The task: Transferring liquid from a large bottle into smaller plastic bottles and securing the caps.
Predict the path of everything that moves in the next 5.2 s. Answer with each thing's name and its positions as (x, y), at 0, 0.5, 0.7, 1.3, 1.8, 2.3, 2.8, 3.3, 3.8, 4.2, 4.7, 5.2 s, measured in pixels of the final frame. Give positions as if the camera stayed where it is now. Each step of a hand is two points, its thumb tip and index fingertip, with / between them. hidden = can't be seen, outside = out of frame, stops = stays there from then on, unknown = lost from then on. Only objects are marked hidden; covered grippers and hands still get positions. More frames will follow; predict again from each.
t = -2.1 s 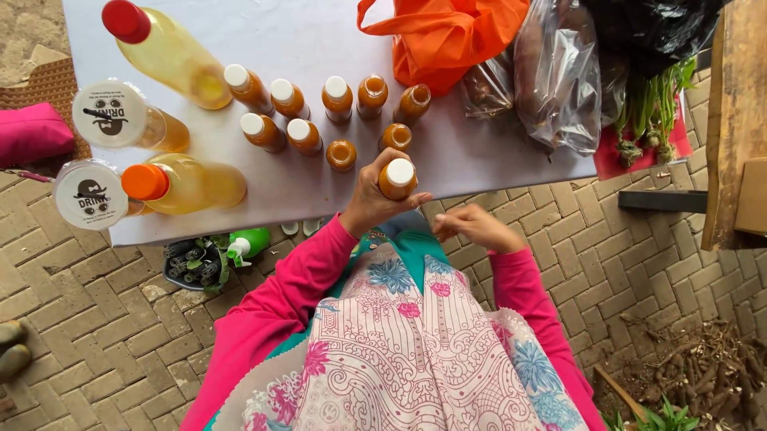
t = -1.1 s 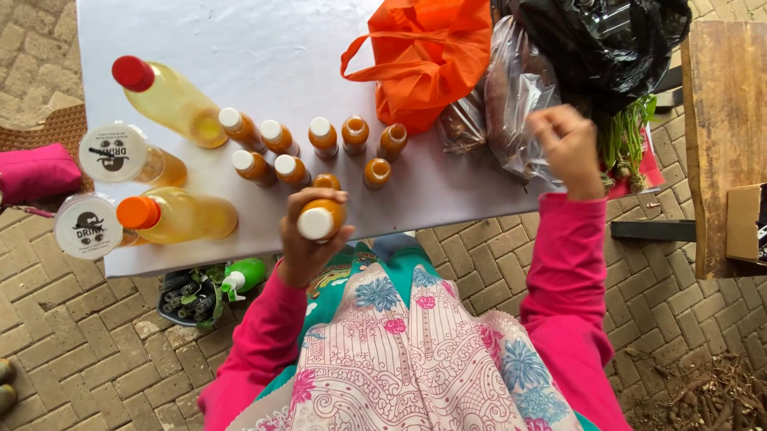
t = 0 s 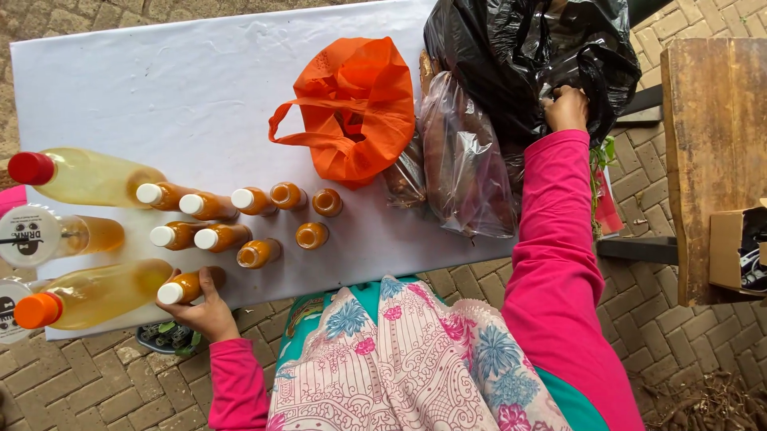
small bottle of orange drink: (192, 286) (196, 286) (211, 278) stops
small bottle of orange drink: (259, 253) (259, 253) (259, 253) (259, 253) (254, 269) (247, 308) (250, 329) (265, 414) (260, 385) (249, 335) (263, 336) (258, 399)
white bottle cap: hidden hidden hidden (350, 207) (278, 272) (202, 340) (189, 383) outside outside (219, 425) (223, 386) hidden
left hand: (204, 268)/(171, 278) (222, 283)/(167, 292) (217, 297)/(185, 308) (273, 274)/(227, 262) (268, 273)/(233, 257) (258, 317)/(231, 296) (254, 363)/(259, 335) outside outside/(259, 417) (260, 379)/(255, 349) (266, 382)/(272, 349) outside
right hand: (545, 98)/(556, 90) (541, 81)/(561, 73) (558, 79)/(562, 76) (350, 218)/(348, 194) (241, 290)/(213, 280) (225, 346)/(184, 345) (207, 398)/(165, 386) outside outside (224, 356)/(247, 354) (200, 389)/(225, 362) outside/(243, 428)

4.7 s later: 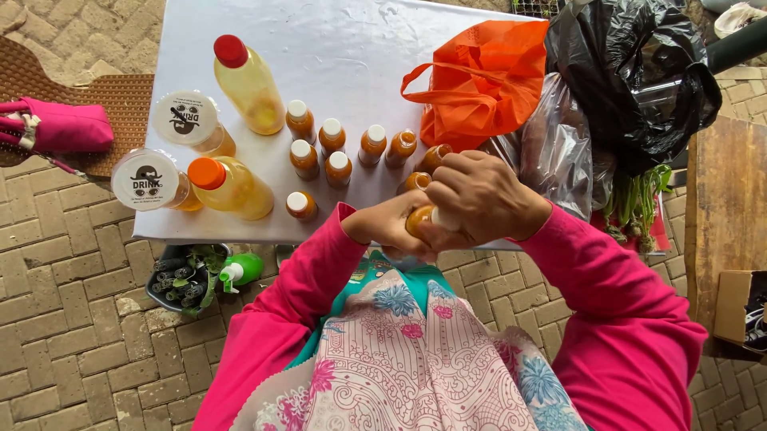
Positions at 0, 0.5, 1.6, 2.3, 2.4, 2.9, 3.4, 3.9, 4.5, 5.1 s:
small bottle of orange drink: (422, 221) (419, 267) (418, 188) (394, 199) (393, 200) (391, 194) (394, 198) (396, 202) (396, 205) (393, 242)
white bottle cap: (442, 218) hidden (429, 173) (408, 188) (407, 189) (403, 184) (401, 188) (403, 193) (404, 197) hidden
left hand: (434, 251)/(441, 226) (421, 301)/(434, 286) (455, 197)/(441, 180) (439, 213)/(429, 199) (438, 214)/(429, 200) (435, 208)/(426, 192) (432, 210)/(415, 193) (417, 214)/(404, 188) (413, 218)/(402, 192) (402, 263)/(415, 235)
right hand: (421, 218)/(449, 199) (431, 265)/(456, 254) (467, 278)/(458, 282) (514, 279)/(477, 258) (522, 279)/(482, 256) (528, 272)/(493, 251) (426, 266)/(431, 255) (432, 265)/(433, 258) (421, 284)/(415, 279) (397, 238)/(425, 229)

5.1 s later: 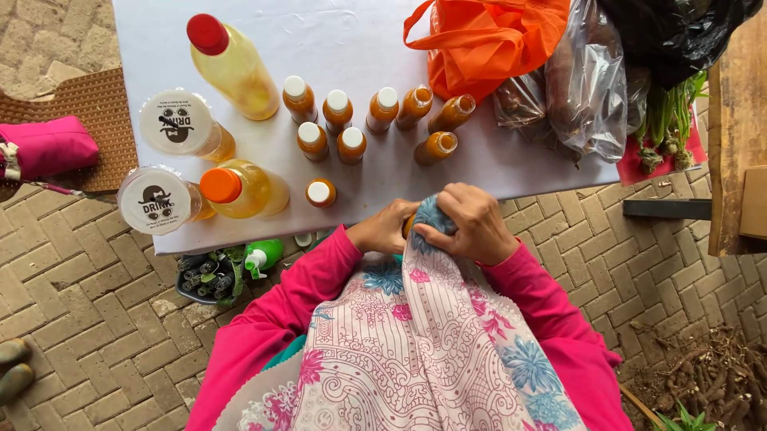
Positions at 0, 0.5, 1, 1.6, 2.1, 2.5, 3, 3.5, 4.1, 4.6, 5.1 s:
small bottle of orange drink: (410, 225) (404, 255) (417, 259) (449, 184) (399, 169) (394, 156) (390, 153) (383, 156) stops
white bottle cap: hidden hidden hidden hidden (407, 161) (399, 148) (388, 149) stops
white bottle cap: hidden hidden hidden hidden hidden hidden hidden hidden hidden outside (447, 139)
left hand: (426, 248)/(434, 217) (410, 284)/(437, 265) (418, 285)/(453, 263) (466, 192)/(462, 174) (417, 175)/(395, 153) (416, 162)/(388, 139) (410, 157)/(379, 138) (398, 176)/(385, 175) (425, 183)/(405, 163) (439, 179)/(409, 150) (445, 162)/(412, 132)
right hand: (419, 228)/(447, 212) (420, 269)/(446, 245) (436, 264)/(453, 248) (471, 179)/(492, 189) (445, 217)/(460, 219) (473, 199)/(473, 192) (676, 41)/(674, 29) (643, 37)/(636, 34) (605, 42)/(611, 44) outside (453, 147)/(460, 137)

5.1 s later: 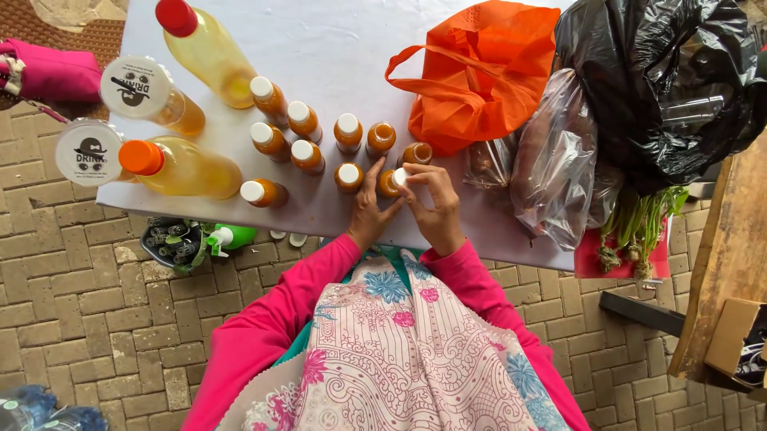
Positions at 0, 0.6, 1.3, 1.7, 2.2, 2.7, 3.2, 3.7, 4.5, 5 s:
small bottle of orange drink: (389, 183) (388, 193) (355, 225) (350, 275) (363, 215) (356, 147) (331, 101) (341, 87) (333, 83) (333, 83)
white bottle cap: (400, 177) (386, 194) (361, 222) hidden hidden hidden (347, 61) (343, 70) (331, 66) (331, 66)
left hand: (406, 197)/(381, 158) (400, 206)/(388, 170) (358, 255)/(366, 231) (340, 311)/(359, 299) (374, 233)/(361, 197) (363, 143)/(339, 127) (335, 142)/(270, 76) (293, 153)/(268, 120) (313, 160)/(301, 142) (347, 164)/(339, 147)
right hand: (405, 186)/(414, 179) (395, 200)/(378, 186) (329, 245)/(346, 210) (322, 297)/(354, 277) (345, 206)/(370, 207) (349, 114)/(378, 138) (326, 91)/(335, 65) (336, 77)/(340, 60) (660, 102)/(658, 111) (653, 94)/(646, 99)

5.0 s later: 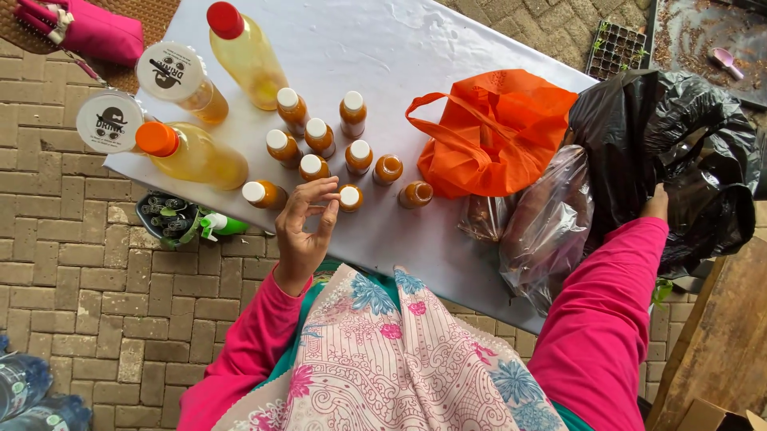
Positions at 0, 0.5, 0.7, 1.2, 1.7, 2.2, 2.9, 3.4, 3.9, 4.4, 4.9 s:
small bottle of orange drink: (416, 194) (416, 194) (416, 194) (416, 194) (410, 188) (395, 212) (323, 262) (300, 309) (304, 296) (346, 226) (349, 171)
white bottle cap: hidden hidden hidden hidden (614, 216) (396, 217) (281, 286) (276, 306) (270, 326) (309, 238) (342, 166)
left hand: (336, 201)/(332, 184) (379, 212)/(381, 196) (414, 216)/(407, 179) (416, 208)/(400, 166) (418, 203)/(400, 166) (398, 231)/(389, 196) (304, 303)/(326, 275) (269, 340)/(310, 331) (268, 338)/(292, 324) (342, 250)/(333, 219) (359, 186)/(339, 156)
right hand: (657, 179)/(650, 181) (645, 175)/(644, 181) (660, 163)/(649, 172) (674, 179)/(689, 185) (612, 213)/(630, 209) (397, 228)/(401, 201) (299, 304)/(267, 277) (241, 359)/(278, 319) (251, 321)/(281, 300) (333, 218)/(354, 236) (325, 174)/(358, 167)

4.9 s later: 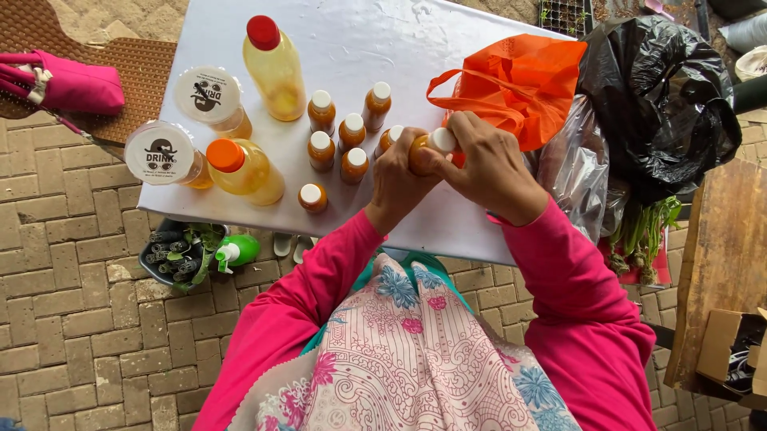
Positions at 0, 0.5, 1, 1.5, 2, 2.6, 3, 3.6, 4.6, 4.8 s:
small bottle of orange drink: (427, 153) (426, 95) (383, 107) stops
small bottle of orange drink: (417, 147) (417, 147) (417, 147) (417, 147) (417, 147) (417, 147) (417, 147) (417, 147) (385, 142) (397, 146)
white bottle cap: (442, 140) (439, 78) (389, 91) stops
white bottle cap: hidden hidden hidden hidden hidden hidden (633, 136) (434, 135) (395, 131) (410, 134)
left hand: (451, 159)/(427, 136) (376, 167)/(360, 135) (378, 183)/(372, 162) (405, 175)/(402, 162) (416, 178)/(415, 166) (422, 181)/(423, 167) (418, 183)/(418, 168) (421, 214)/(418, 189) (375, 227)/(378, 204) (380, 220)/(379, 188)
right hand: (429, 149)/(457, 138) (427, 91)/(445, 77) (471, 80)/(482, 65) (615, 146)/(617, 139) (610, 124)/(608, 118) (615, 125)/(612, 129) (646, 132)/(646, 121) (443, 133)/(436, 123) (386, 139)/(391, 121) (400, 142)/(407, 122)

